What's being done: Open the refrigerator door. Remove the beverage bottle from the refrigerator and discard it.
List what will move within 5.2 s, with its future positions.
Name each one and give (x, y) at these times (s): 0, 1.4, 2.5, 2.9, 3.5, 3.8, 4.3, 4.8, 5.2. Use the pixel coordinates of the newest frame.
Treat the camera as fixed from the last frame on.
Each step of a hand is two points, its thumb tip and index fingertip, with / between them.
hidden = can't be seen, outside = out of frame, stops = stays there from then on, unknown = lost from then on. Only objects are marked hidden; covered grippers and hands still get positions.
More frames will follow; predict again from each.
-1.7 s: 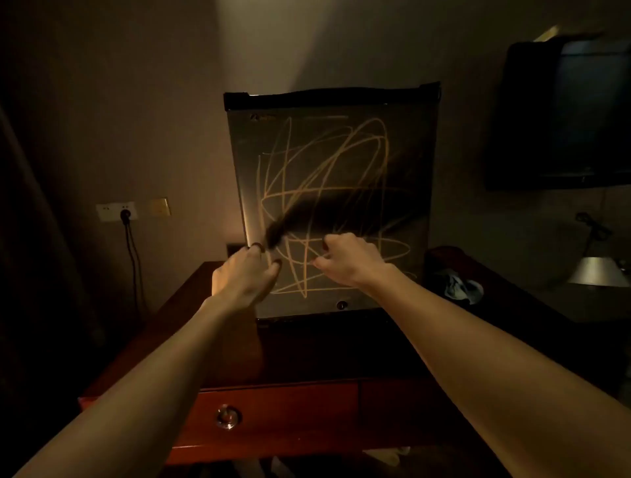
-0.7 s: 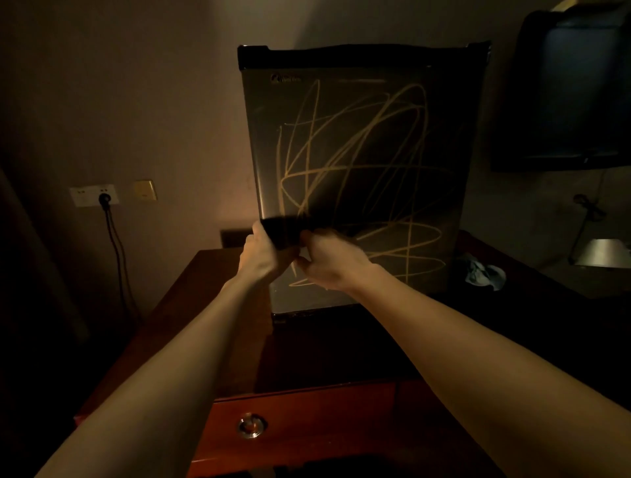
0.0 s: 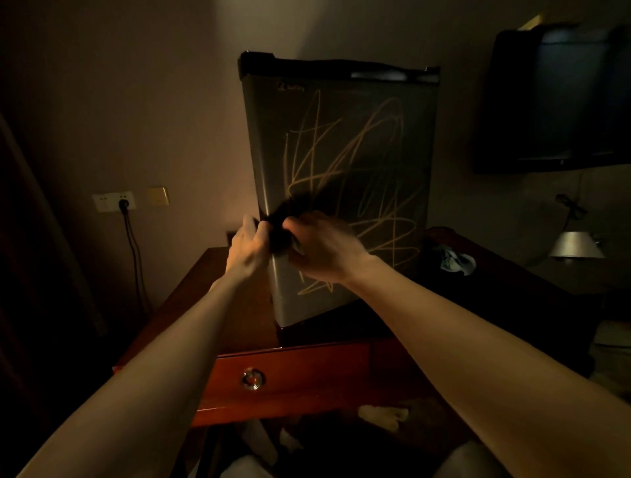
mini refrigerator door: (342, 187) (424, 177) (534, 173) (541, 180) stops
left hand: (269, 219)/(267, 234) (366, 263)/(371, 244) (584, 301)/(564, 275) (555, 291)/(538, 273) (423, 271)/(410, 259) (372, 264)/(361, 255) (354, 271)/(340, 260) (356, 264)/(344, 251) (348, 254)/(337, 242)
right hand: (282, 241)/(284, 232) (347, 283)/(362, 273) (630, 303)/outside (626, 293)/outside (463, 270)/(471, 268) (421, 261)/(435, 249) (403, 265)/(410, 253) (377, 254)/(379, 235) (359, 247)/(361, 233)

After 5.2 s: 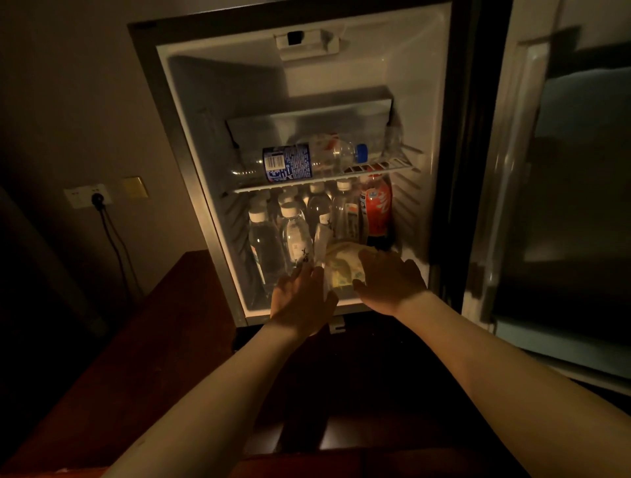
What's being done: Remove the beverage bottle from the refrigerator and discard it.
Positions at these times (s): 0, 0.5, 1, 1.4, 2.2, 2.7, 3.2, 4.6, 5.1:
clear bottle with blue cap and label: (293, 163) (293, 163) (293, 163) (296, 160) (317, 158) (341, 218) (342, 214) (464, 346) outside
clear bottle with white cap and red-white label: (326, 145) (326, 145) (326, 145) (326, 145) (326, 145) (326, 145) (322, 142) (367, 317) (584, 466)
left hand: (336, 289)/(322, 268) (318, 260)/(307, 242) (285, 191)/(274, 154) (290, 166)/(267, 139) (317, 182)/(295, 144) (298, 160)/(290, 133) (328, 161)/(311, 126) (349, 325)/(357, 268) (584, 446)/(588, 336)
right hand: (353, 278)/(358, 254) (332, 226)/(336, 208) (321, 177)/(325, 130) (315, 176)/(319, 139) (337, 159)/(355, 147) (342, 188)/(350, 178) (344, 182)/(358, 164) (466, 306)/(486, 273) outside

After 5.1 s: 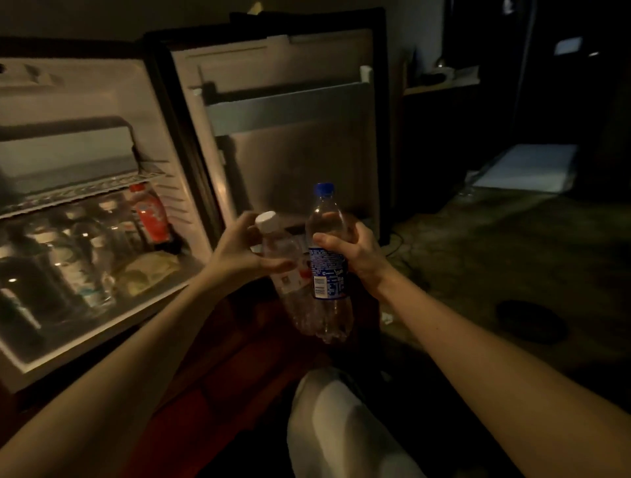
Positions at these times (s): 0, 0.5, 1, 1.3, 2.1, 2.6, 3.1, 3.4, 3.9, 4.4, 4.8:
clear bottle with blue cap and label: (328, 266) (425, 282) (522, 314) (580, 351) (560, 461) stops
clear bottle with white cap and red-white label: (290, 276) (392, 287) (494, 303) (544, 330) (552, 359) (586, 386) (615, 416) (601, 442) outside stops
left hand: (289, 269)/(276, 224) (409, 268)/(401, 234) (527, 281)/(508, 246) (586, 313)/(557, 284) (588, 350)/(572, 319) (625, 378)/(603, 342) outside/(606, 365) (613, 411)/(596, 379) (596, 407)/(583, 370) (559, 346)/(544, 307) (468, 293)/(447, 255)
right hand: (318, 239)/(322, 225) (431, 253)/(441, 238) (550, 276)/(564, 265) (619, 312)/outside (627, 378)/outside (617, 398)/(617, 377) (618, 416)/outside (607, 427)/(630, 416) (598, 419)/(619, 397) (571, 345)/(587, 312) (477, 295)/(488, 255)

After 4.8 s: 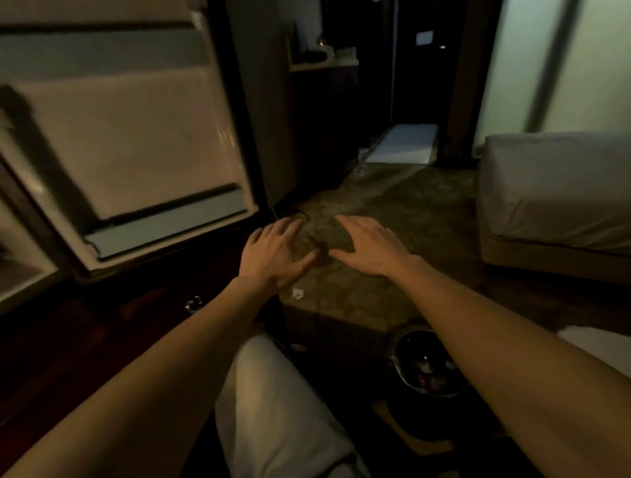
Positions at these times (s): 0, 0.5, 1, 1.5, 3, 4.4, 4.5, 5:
left hand: (319, 248)/(301, 217) (164, 231)/(135, 197) outside outside outside outside outside outside
right hand: (329, 250)/(337, 212) (190, 234)/(189, 183) outside outside outside outside outside outside

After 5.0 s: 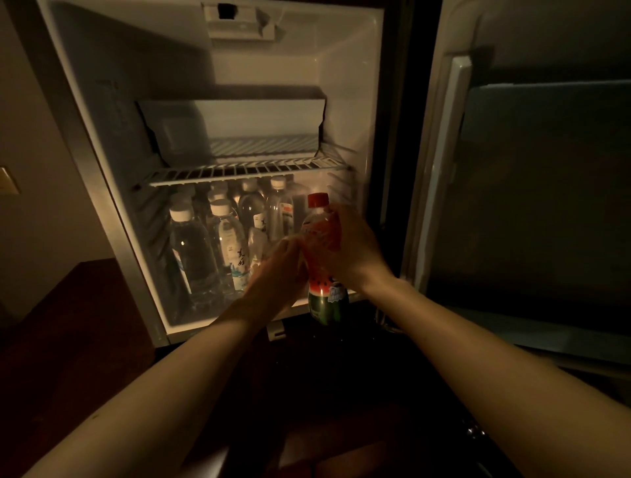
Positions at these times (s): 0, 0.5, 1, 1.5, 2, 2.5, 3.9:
red and green drink bottle: (324, 259) (346, 273) (381, 305) (464, 342) outside hidden outside
yellow snack wrapper: (291, 251) (314, 240) (334, 247) (397, 293) outside hidden outside
left hand: (308, 264)/(307, 246) (315, 258)/(316, 241) (335, 268)/(326, 248) (405, 308)/(387, 273) outside outside outside
right hand: (303, 236)/(322, 208) (325, 247)/(347, 216) (358, 273)/(390, 240) (437, 305)/(484, 268) outside unknown

